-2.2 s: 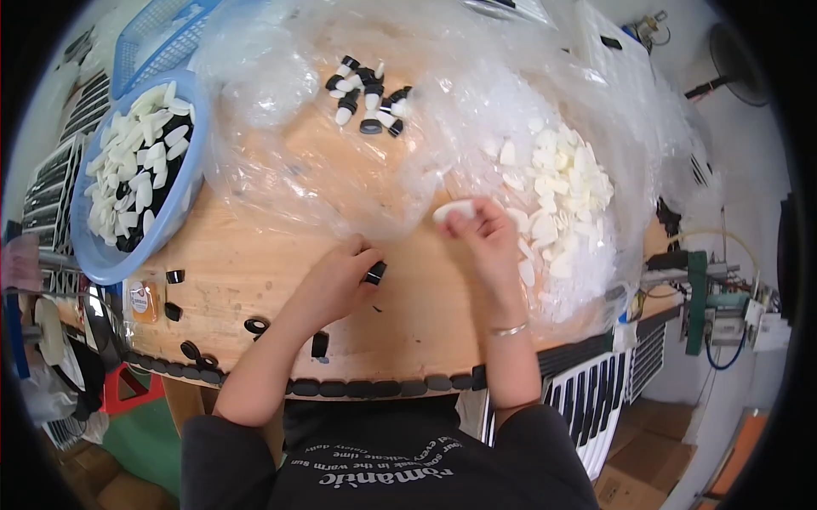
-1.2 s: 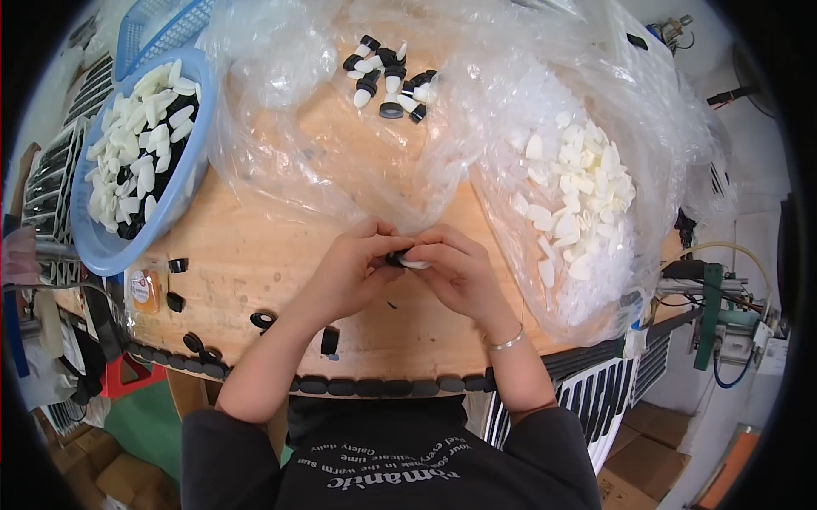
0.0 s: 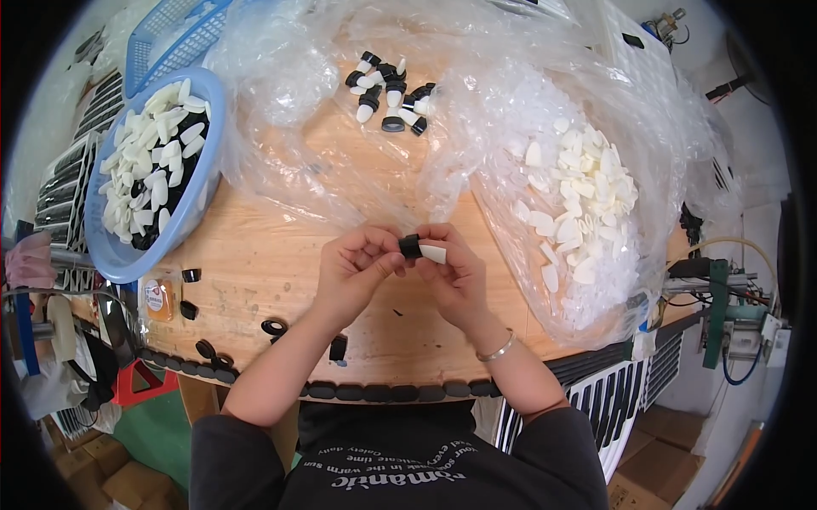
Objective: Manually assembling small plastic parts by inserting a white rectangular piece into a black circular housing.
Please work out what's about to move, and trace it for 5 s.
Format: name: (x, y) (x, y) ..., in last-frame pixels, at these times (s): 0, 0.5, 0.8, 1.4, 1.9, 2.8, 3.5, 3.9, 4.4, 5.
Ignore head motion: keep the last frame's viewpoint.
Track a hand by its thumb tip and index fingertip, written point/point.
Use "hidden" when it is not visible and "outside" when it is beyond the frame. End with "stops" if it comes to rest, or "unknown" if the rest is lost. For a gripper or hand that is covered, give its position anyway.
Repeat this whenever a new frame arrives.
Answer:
black oval plastic housing: (410, 246) (421, 245) (420, 245) (415, 261) (410, 263) (407, 270) (405, 274) (414, 254) (408, 257) (381, 243)
white tapered plastic piece: (433, 254) (418, 246) (424, 245) (418, 258) (415, 264) (410, 268) (413, 261) (415, 256) (408, 258) (381, 244)
left hand: (396, 255)/(395, 248) (394, 248)/(394, 241) (397, 255)/(401, 253) (388, 262)/(400, 252) (388, 262)/(402, 250) (384, 272)/(403, 257) (380, 274)/(399, 265) (397, 265)/(409, 230) (398, 263)/(404, 236) (379, 255)/(379, 219)
right hand: (417, 263)/(410, 248) (421, 260)/(451, 223) (420, 262)/(456, 223) (414, 272)/(434, 250) (413, 276)/(424, 263) (412, 283)/(422, 269) (412, 288)/(419, 276) (410, 273)/(427, 260) (410, 273)/(418, 268) (499, 222)/(505, 208)

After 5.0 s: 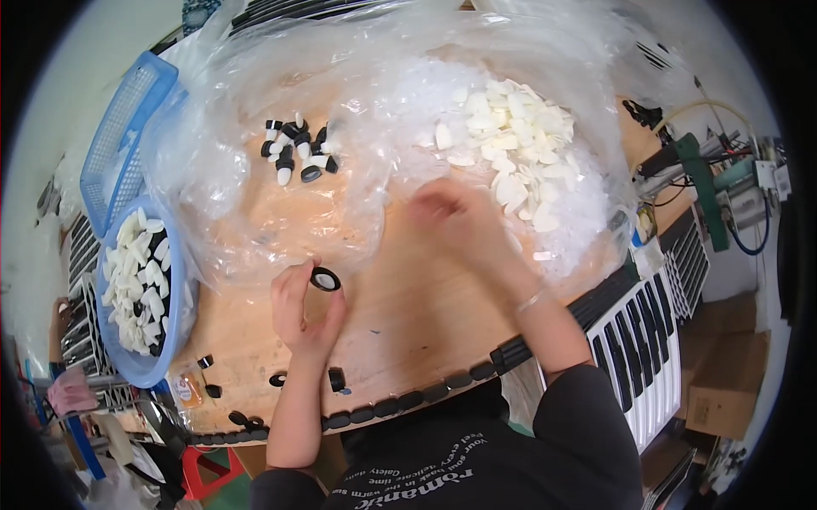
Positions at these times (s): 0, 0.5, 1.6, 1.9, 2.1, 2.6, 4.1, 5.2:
black oval plastic housing: (325, 279) (357, 288) (350, 286) (345, 287) (345, 286) (358, 293) (340, 277) (375, 301)
white tapered plastic piece: (325, 280) (356, 289) (349, 288) (347, 288) (345, 287) hidden (340, 278) hidden
left hand: (332, 290)/(311, 262) (357, 301)/(347, 270) (359, 296)/(341, 273) (355, 296)/(332, 275) (355, 293)/(329, 272) (364, 297)/(347, 274) (349, 290)/(326, 260) (379, 308)/(370, 277)
right hand: (420, 217)/(421, 202) (532, 228)/(528, 223) (355, 289)/(369, 289) (355, 296)/(357, 287) (359, 297)/(353, 276) (360, 294)/(349, 285) (446, 165)/(447, 162) (372, 297)/(372, 276)

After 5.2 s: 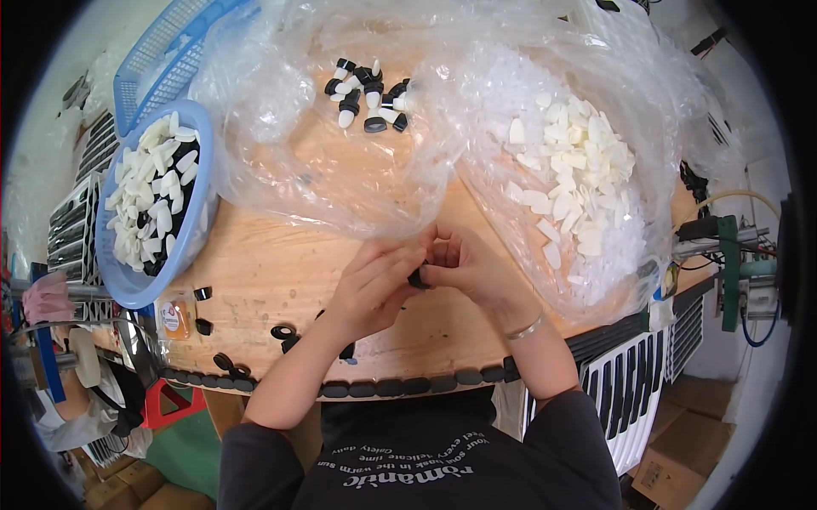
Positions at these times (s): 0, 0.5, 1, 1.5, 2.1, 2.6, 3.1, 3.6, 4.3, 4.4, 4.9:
black oval plastic housing: (417, 277) (423, 231) (427, 225) (417, 102) hidden hidden hidden hidden hidden hidden hidden
white tapered plastic piece: hidden (403, 238) (405, 231) (423, 127) hidden hidden hidden hidden hidden hidden hidden
black oval plastic housing: (322, 319) (322, 319) (322, 319) (322, 319) (336, 305) (419, 244) (411, 267) (417, 253) (406, 247) stops
white tapered plastic piece: hidden hidden hidden hidden hidden hidden (516, 193) (491, 183) (427, 238) (420, 246) (433, 237)
left hand: (416, 284)/(423, 251) (402, 251)/(396, 226) (392, 236)/(396, 242) (319, 217)/(303, 193) (329, 315)/(337, 293) (414, 262)/(409, 252) (405, 281)/(414, 235) (414, 267)/(413, 221) (408, 259)/(404, 216) (408, 260)/(403, 217) (403, 256)/(408, 226)
right hand: (415, 272)/(420, 250) (424, 239)/(415, 218) (426, 235)/(419, 216) (412, 152)/(419, 102) (530, 260)/(527, 243) (500, 152)/(500, 144) (527, 195)/(526, 188) (514, 190)/(517, 191) (438, 241)/(439, 228) (426, 250)/(421, 236) (418, 260)/(412, 248)

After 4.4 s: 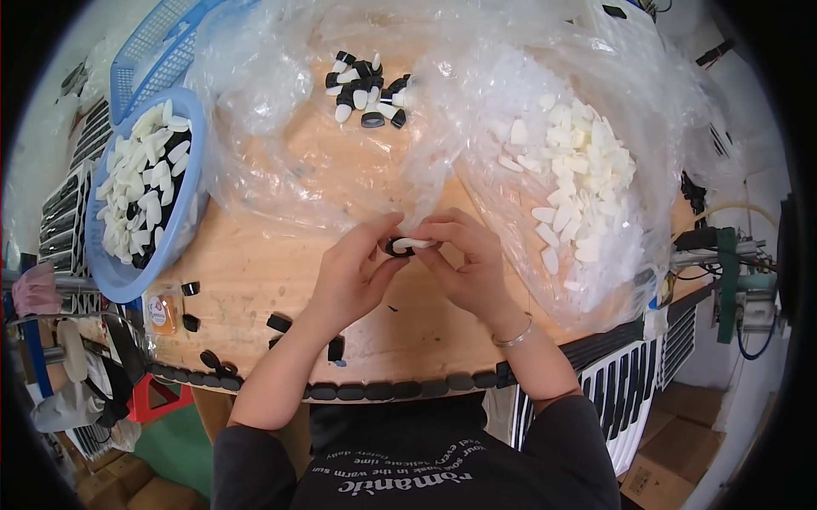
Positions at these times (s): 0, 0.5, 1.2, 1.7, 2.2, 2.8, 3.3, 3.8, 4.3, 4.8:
black oval plastic housing: (400, 247) (395, 243) (417, 225) (417, 223) (438, 216) (406, 221) (407, 237) (403, 245) stops
white tapered plastic piece: (412, 244) (426, 234) (443, 224) (445, 222) (449, 212) (409, 222) (403, 237) (402, 240) (400, 242) (399, 249)
left hand: (400, 257)/(396, 213) (394, 253)/(401, 222) (406, 233)/(404, 231) (405, 228)/(402, 229) (417, 230)/(413, 229) (386, 234)/(387, 230) (386, 247)/(389, 237) (375, 250)/(388, 237) (377, 247)/(387, 232) (379, 252)/(391, 239)
right hand: (419, 248)/(414, 234) (411, 258)/(405, 245) (429, 235)/(423, 225) (429, 227)/(424, 220) (446, 223)/(466, 187) (407, 241)/(421, 209) (405, 255)/(417, 225) (404, 260)/(408, 244) (409, 259)/(412, 244) (406, 264)/(413, 252)

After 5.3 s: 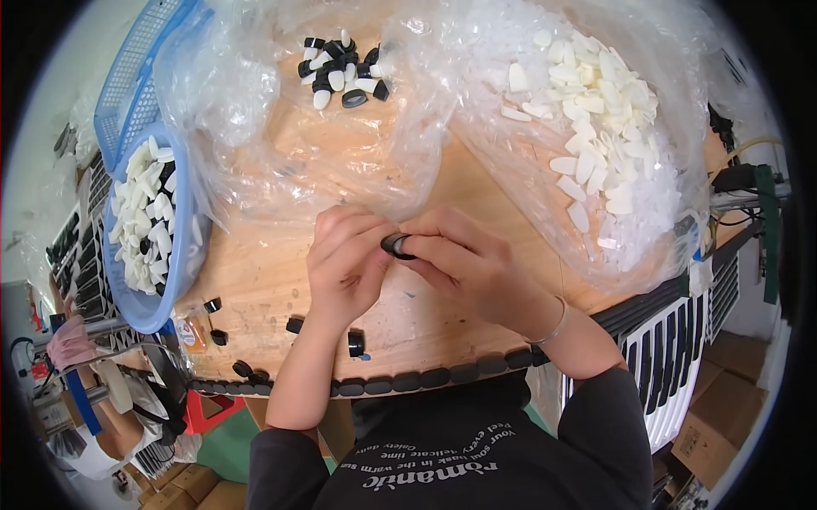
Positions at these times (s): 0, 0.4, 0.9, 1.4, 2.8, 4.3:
black oval plastic housing: (398, 246) (399, 252) (395, 243) (403, 229) (397, 246) (375, 247)
white tapered plastic piece: (400, 246) (397, 244) (394, 243) (403, 230) (397, 248) (375, 249)
left hand: (389, 245)/(392, 229) (381, 244)/(386, 232) (393, 243)/(390, 224) (393, 246)/(384, 217) (397, 260)/(389, 228) (387, 253)/(357, 228)
right hand: (408, 260)/(407, 250) (409, 265)/(410, 255) (406, 255)/(412, 244) (406, 250)/(412, 244) (601, 227)/(603, 227) (390, 268)/(397, 263)

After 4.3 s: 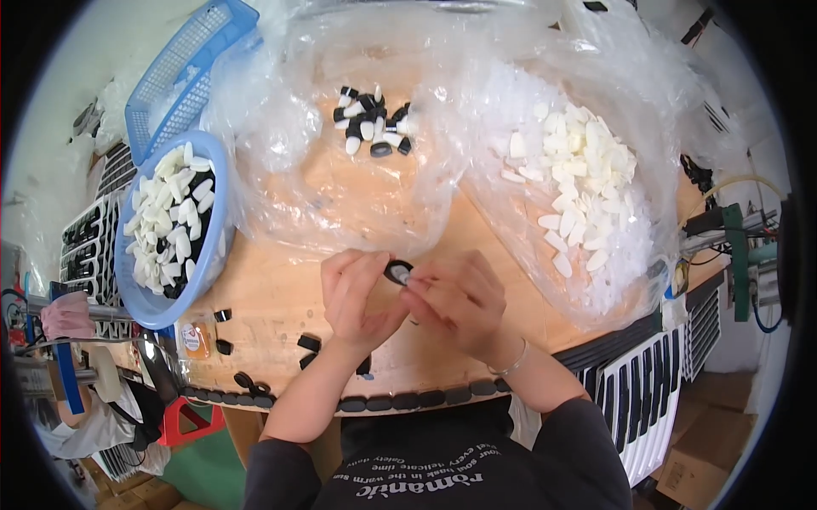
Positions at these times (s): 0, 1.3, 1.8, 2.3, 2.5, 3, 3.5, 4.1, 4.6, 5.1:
black oval plastic housing: (400, 272) (411, 279) (410, 264) (407, 261) (386, 262) (393, 257) (394, 251) (413, 259) (419, 271) (418, 270)
white tapered plastic piece: (400, 273) hidden hidden (406, 261) (385, 262) (392, 257) (393, 251) (413, 259) hidden hidden
left hand: (404, 280)/(388, 253) (406, 282)/(405, 259) (406, 273)/(404, 247) (406, 274)/(399, 239) (396, 275)/(383, 240) (393, 273)/(388, 238) (395, 268)/(388, 235) (409, 274)/(402, 241) (417, 286)/(416, 251) (418, 281)/(414, 252)
right hand: (410, 289)/(419, 283) (411, 281)/(401, 265) (405, 264)/(398, 256) (464, 226)/(444, 223) (580, 175)/(566, 171) (520, 153)/(517, 146) (501, 143)/(505, 144) (458, 222)/(458, 223) (430, 259)/(432, 258) (425, 260)/(427, 256)

